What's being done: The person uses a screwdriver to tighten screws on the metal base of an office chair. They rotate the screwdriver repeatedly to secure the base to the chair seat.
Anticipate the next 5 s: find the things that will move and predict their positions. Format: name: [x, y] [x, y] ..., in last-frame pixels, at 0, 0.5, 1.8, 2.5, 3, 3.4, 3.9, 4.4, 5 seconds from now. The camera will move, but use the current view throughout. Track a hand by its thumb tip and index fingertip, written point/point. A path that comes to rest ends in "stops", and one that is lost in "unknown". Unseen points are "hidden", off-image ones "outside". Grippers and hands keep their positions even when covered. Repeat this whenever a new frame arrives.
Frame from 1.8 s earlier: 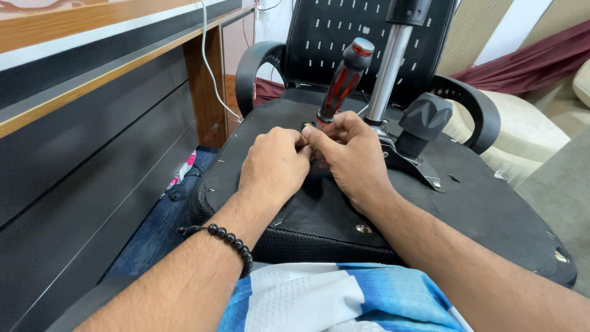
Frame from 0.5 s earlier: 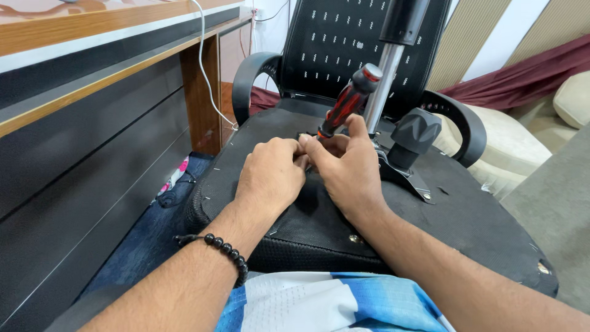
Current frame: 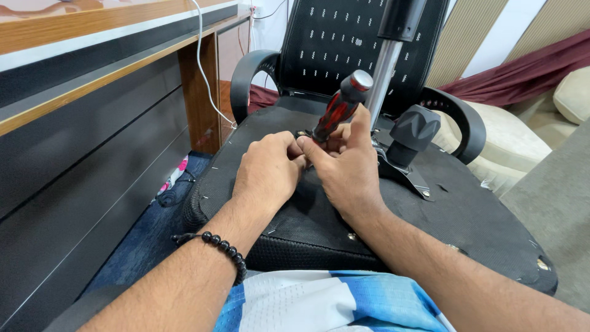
red and black screwdriver: [332, 118] [334, 112] [328, 105] [326, 113] [311, 112] [316, 103] [325, 106] [345, 115] [344, 113]
left hand: [307, 160]/[297, 164] [306, 152]/[305, 156] [307, 153]/[299, 156] [307, 154]/[302, 163] [304, 149]/[299, 155] [302, 153]/[299, 157] [309, 151]/[305, 161] [307, 155]/[305, 162] [310, 149]/[308, 155]
right hand: [304, 141]/[344, 100] [308, 137]/[329, 102] [307, 136]/[313, 134] [304, 138]/[314, 140] [299, 142]/[290, 137] [302, 140]/[309, 140] [307, 142]/[301, 140] [310, 137]/[315, 143] [309, 138]/[310, 138]

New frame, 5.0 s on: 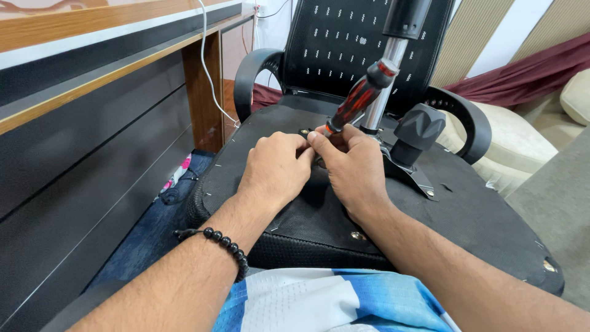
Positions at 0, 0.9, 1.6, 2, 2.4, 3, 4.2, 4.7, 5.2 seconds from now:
red and black screwdriver: [348, 111] [342, 104] [331, 104] [325, 103] [319, 98] [319, 104] [333, 100] stops
left hand: [314, 147]/[312, 153] [314, 151]/[308, 151] [311, 153]/[306, 155] [310, 143]/[305, 151] [304, 145]/[301, 152] [308, 149]/[298, 153] [314, 143]/[307, 146] [314, 146]/[309, 148] [311, 148]/[305, 152]
right hand: [313, 136]/[314, 136] [315, 135]/[315, 119] [308, 137]/[305, 141] [307, 139]/[302, 132] [306, 138]/[307, 143] [306, 140]/[306, 140] [314, 136]/[322, 131] [313, 136]/[304, 138] [310, 133]/[314, 140]

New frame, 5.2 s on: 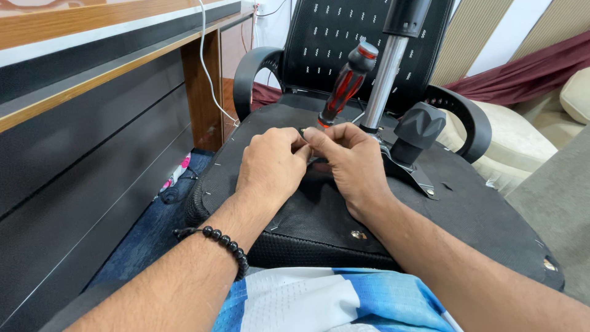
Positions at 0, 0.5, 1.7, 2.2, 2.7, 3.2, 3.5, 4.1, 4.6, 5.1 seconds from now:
red and black screwdriver: [336, 100] [333, 100] [331, 97] [317, 98] [312, 94] [313, 100] [283, 108] [354, 110] [358, 113] [353, 107]
left hand: [310, 146]/[305, 151] [312, 143]/[308, 150] [310, 146]/[302, 146] [309, 148]/[298, 149] [306, 147]/[297, 149] [307, 149]/[301, 148] [305, 152]/[300, 161] [302, 161]/[288, 120] [292, 166]/[285, 123] [292, 162]/[284, 122]
right hand: [310, 132]/[314, 139] [311, 135]/[310, 139] [310, 133]/[318, 130] [311, 136]/[302, 133] [305, 139]/[307, 137] [305, 140]/[302, 136] [306, 136]/[301, 134] [328, 125]/[334, 123] [326, 131]/[332, 125] [321, 131]/[329, 126]

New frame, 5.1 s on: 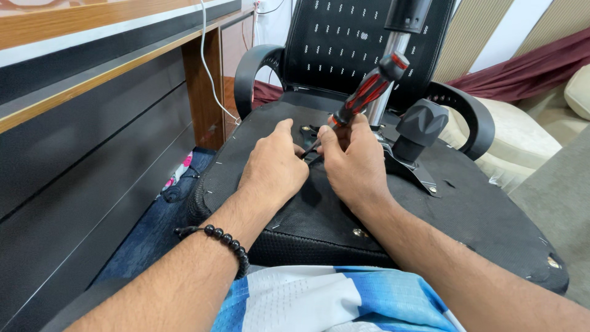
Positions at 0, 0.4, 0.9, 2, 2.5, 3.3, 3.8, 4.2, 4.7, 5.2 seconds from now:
red and black screwdriver: [354, 104] [346, 101] [343, 99] [317, 94] [315, 95] [329, 97] [333, 98] [321, 93] [332, 100] [326, 97]
left hand: [293, 161]/[285, 119] [307, 151]/[305, 147] [311, 148]/[307, 150] [306, 145]/[302, 153] [309, 143]/[301, 155] [308, 144]/[303, 154] [307, 144]/[302, 154] [308, 143]/[301, 155] [307, 148]/[303, 153] [307, 146]/[301, 147]
right hand: [322, 129]/[330, 124] [317, 131]/[319, 117] [314, 131]/[314, 134] [304, 131]/[299, 127] [306, 131]/[296, 127] [306, 131]/[302, 136] [306, 132]/[303, 133] [306, 133]/[307, 135] stops

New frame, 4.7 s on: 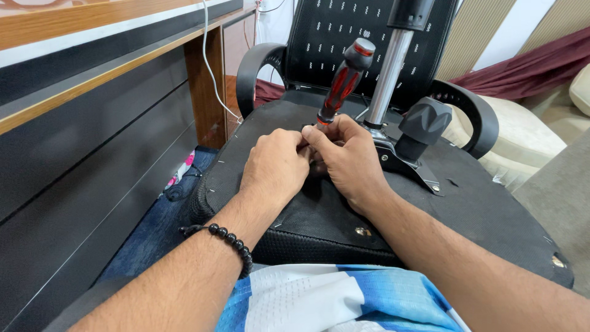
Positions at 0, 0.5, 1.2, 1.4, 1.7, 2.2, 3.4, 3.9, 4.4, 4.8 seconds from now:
red and black screwdriver: [335, 98] [328, 95] [336, 96] [326, 92] [335, 96] [334, 98] [346, 105] [342, 100] stops
left hand: [309, 147]/[305, 152] [310, 145]/[304, 146] [312, 145]/[306, 152] [314, 144]/[306, 153] [312, 145]/[307, 154] [311, 148]/[308, 156] [312, 151]/[308, 157] [314, 150]/[306, 159] [315, 151]/[307, 165] [314, 151]/[308, 157]

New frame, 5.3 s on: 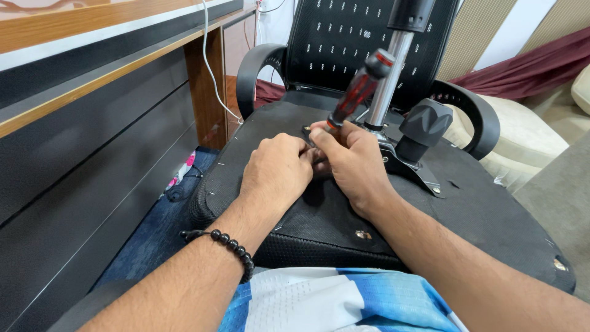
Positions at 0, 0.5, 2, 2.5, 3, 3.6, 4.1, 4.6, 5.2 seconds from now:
red and black screwdriver: [348, 104] [337, 99] [327, 97] [318, 97] [329, 97] [338, 101] [343, 100] [340, 102] [329, 95]

